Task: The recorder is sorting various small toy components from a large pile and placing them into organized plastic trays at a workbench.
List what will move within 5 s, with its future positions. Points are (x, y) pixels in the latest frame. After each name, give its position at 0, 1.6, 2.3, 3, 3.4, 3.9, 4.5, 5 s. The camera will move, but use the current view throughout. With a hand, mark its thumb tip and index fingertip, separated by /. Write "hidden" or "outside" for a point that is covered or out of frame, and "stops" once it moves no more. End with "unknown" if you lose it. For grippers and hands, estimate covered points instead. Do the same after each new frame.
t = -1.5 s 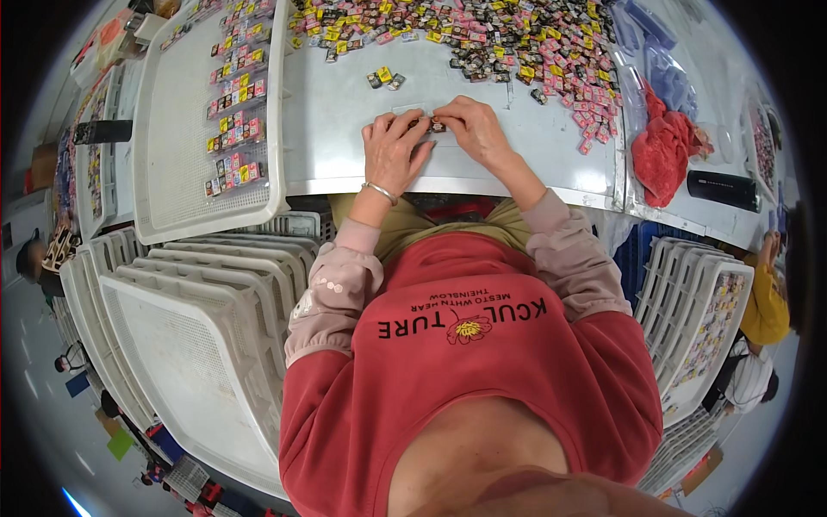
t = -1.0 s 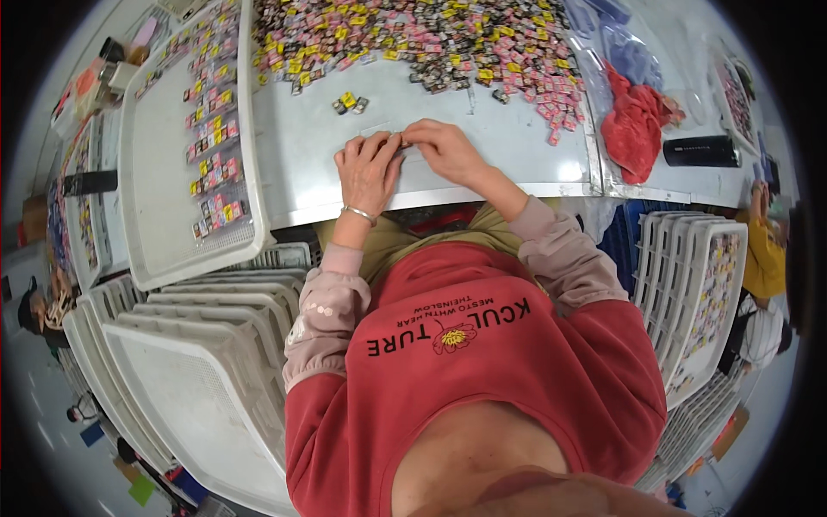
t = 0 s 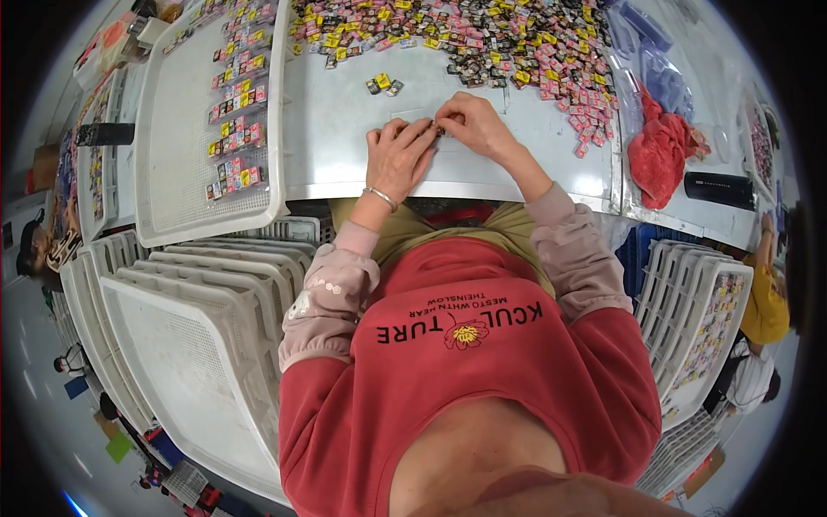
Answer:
clear plastic blister tray: (424, 128) hidden (411, 131) (410, 130) (414, 129) (412, 127) (399, 133) (415, 125)
small yellow eraser: hidden hidden hidden hidden (522, 76) (425, 95) (393, 123) (399, 115)
left hand: (430, 150)/(435, 128) (431, 114)/(435, 107) (431, 152)/(435, 134) (426, 151)/(436, 131) (388, 134)/(391, 117) (387, 142)/(376, 121) (399, 154)/(387, 130) (403, 151)/(389, 120)
right hand: (444, 121)/(442, 115) (448, 132)/(439, 112) (452, 138)/(440, 120) (453, 142)/(451, 115) (528, 80)/(518, 64) (431, 97)/(415, 87) (397, 121)/(390, 116) (468, 32)/(460, 23)

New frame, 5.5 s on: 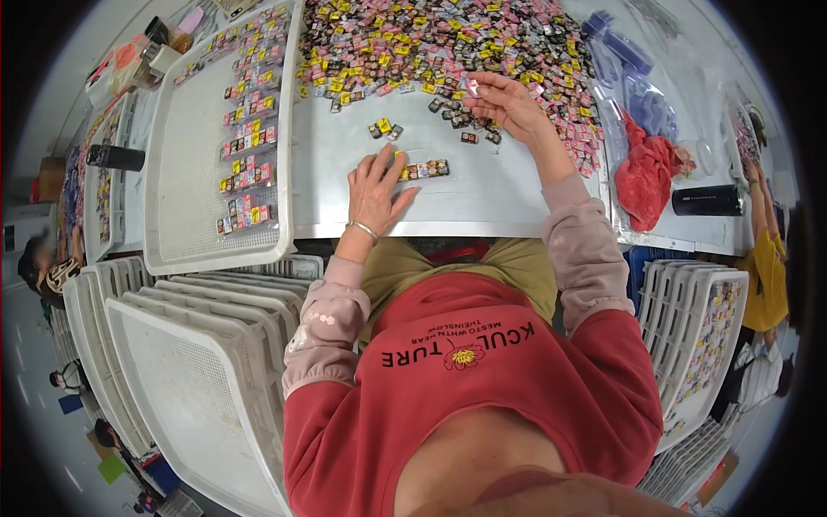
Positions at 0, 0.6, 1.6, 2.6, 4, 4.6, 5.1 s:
small pink eraser: (472, 87) (405, 151) (412, 156) stops
small pale gray eraser: hidden hidden (462, 79) (433, 126) (424, 155) stops
left hand: (414, 191)/(404, 157) (419, 199)/(402, 158) (415, 198)/(384, 148) (394, 177)/(390, 156) unknown
right hand: (479, 89)/(468, 79) (406, 153)/(407, 147) (464, 85)/(461, 76) (435, 120)/(427, 115) (434, 158)/(416, 149) (429, 159)/(425, 145) (457, 139)/(451, 134)

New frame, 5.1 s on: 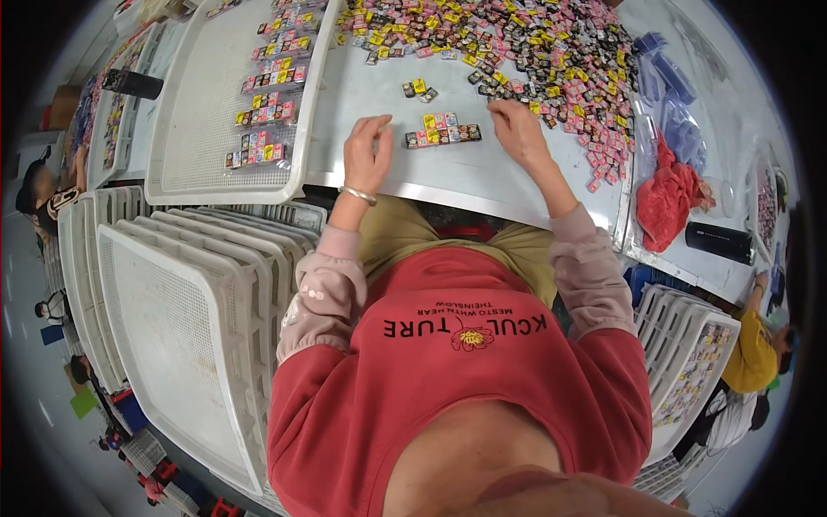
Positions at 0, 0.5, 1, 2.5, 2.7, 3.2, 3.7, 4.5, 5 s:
clear plastic blister tray: (442, 132) (440, 118) outside hidden hidden hidden hidden hidden hidden
small yellow eraser: (429, 121) (427, 104) outside hidden hidden hidden hidden hidden hidden
bunch of yellow and dark erasers: (419, 90) (419, 90) (419, 90) (419, 90) (447, 85) hidden hidden hidden hidden
clear plastic blister tray: hidden hidden hidden hidden hidden (647, 127) (641, 122) (448, 148) (449, 143)
left hand: (406, 136)/(399, 119) (395, 108)/(393, 113) outside outside outside (504, 86)/(511, 79) (448, 140)/(454, 131) (429, 150)/(432, 134) (431, 164)/(426, 140)
right hand: (489, 115)/(484, 110) (482, 108)/(485, 114) outside (382, 115)/(383, 117) (438, 89)/(436, 85) (631, 141)/(636, 143) (638, 135)/(636, 143) (465, 165)/(460, 156) (467, 86)/(455, 85)

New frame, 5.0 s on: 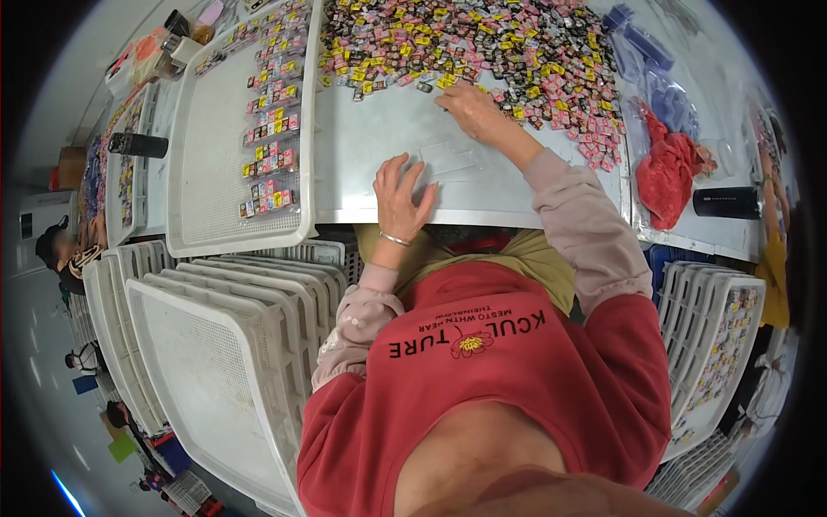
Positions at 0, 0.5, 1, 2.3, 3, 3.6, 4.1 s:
small black eraser: hidden (458, 110) (469, 107) (421, 138) (414, 141) (422, 144) (421, 157)
left hand: (432, 186)/(423, 165) (417, 183)/(414, 162) (402, 160)/(403, 149) (411, 130)/(415, 129) (395, 124)/(404, 131) (392, 120)/(409, 129) (387, 125)/(407, 135)
right hand: (452, 105)/(442, 106) (458, 100)/(446, 95) (464, 114)/(457, 101) (433, 141)/(414, 127) (426, 153)/(407, 132) (434, 160)/(413, 134) (436, 173)/(411, 142)

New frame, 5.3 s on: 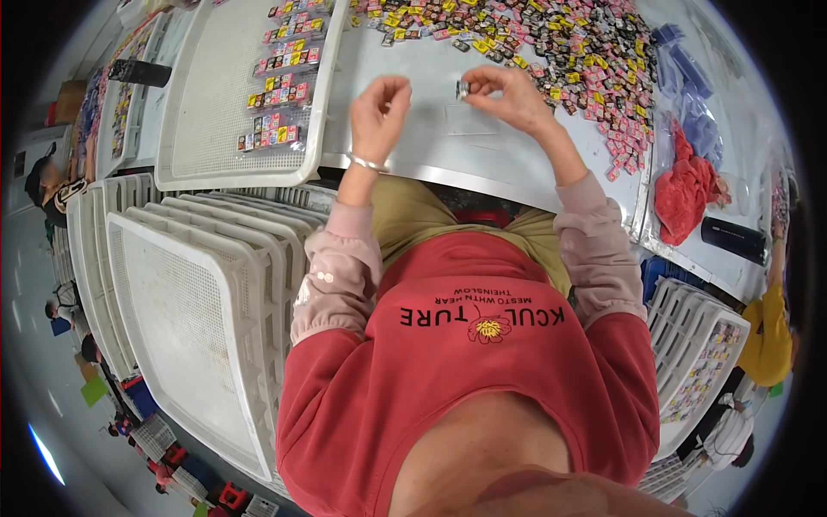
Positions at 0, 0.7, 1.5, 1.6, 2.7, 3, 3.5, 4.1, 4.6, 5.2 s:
clear plastic blister tray: (463, 121) (446, 135) (475, 126) (474, 124) hidden hidden (461, 132) (469, 126) stops
small black eraser: (463, 89) (430, 130) (433, 124) stops
small yellow eraser: hidden hidden hidden hidden (452, 103) (446, 101) (444, 125) stops
small brown eraser: hidden hidden hidden hidden hidden hidden hidden (545, 108) (527, 96) (464, 95)
left hand: (413, 89)/(409, 81) (437, 145)/(428, 128) (441, 149)/(432, 124) (441, 149)/(432, 125) (442, 96)/(442, 88) (432, 98)/(435, 96) (437, 150)/(441, 134) (428, 148)/(435, 130) (429, 131)/(434, 115) (452, 89)/(460, 86)
right hand: (468, 98)/(464, 80) (444, 135)/(437, 123) (528, 104)/(525, 99) (529, 102)/(526, 97) (456, 107)/(444, 82) (454, 98)/(451, 89) (448, 122)/(447, 118) (539, 109)/(543, 98) (528, 104)/(530, 94) (496, 92)/(488, 83)

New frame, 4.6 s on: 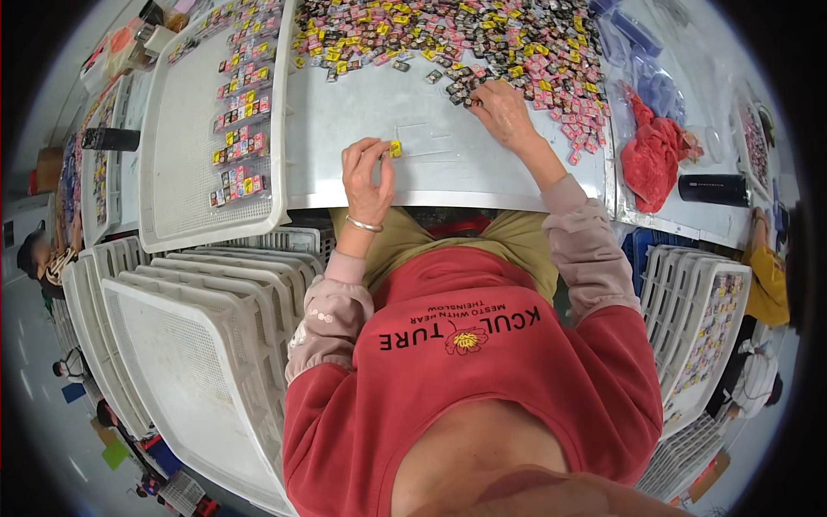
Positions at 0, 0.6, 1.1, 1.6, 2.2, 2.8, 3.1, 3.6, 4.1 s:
small brown eraser: (473, 101) (406, 117) (399, 109) (389, 114) (400, 116) (404, 145) (405, 145) stops
left hand: (384, 158)/(385, 141) (395, 113)/(403, 108) (389, 107)/(395, 101) (376, 112)/(386, 108) (370, 125)/(375, 117) (397, 169)/(401, 153) (396, 170)/(401, 154) (396, 171)/(403, 150) (402, 160)/(408, 143)
right hand: (476, 109)/(477, 98) (438, 106)/(429, 98) (406, 106)/(404, 100) (402, 107)/(392, 99) (410, 106)/(402, 105) (411, 148)/(409, 146) (409, 154)/(406, 147) (425, 149)/(419, 140) (497, 53)/(493, 46)

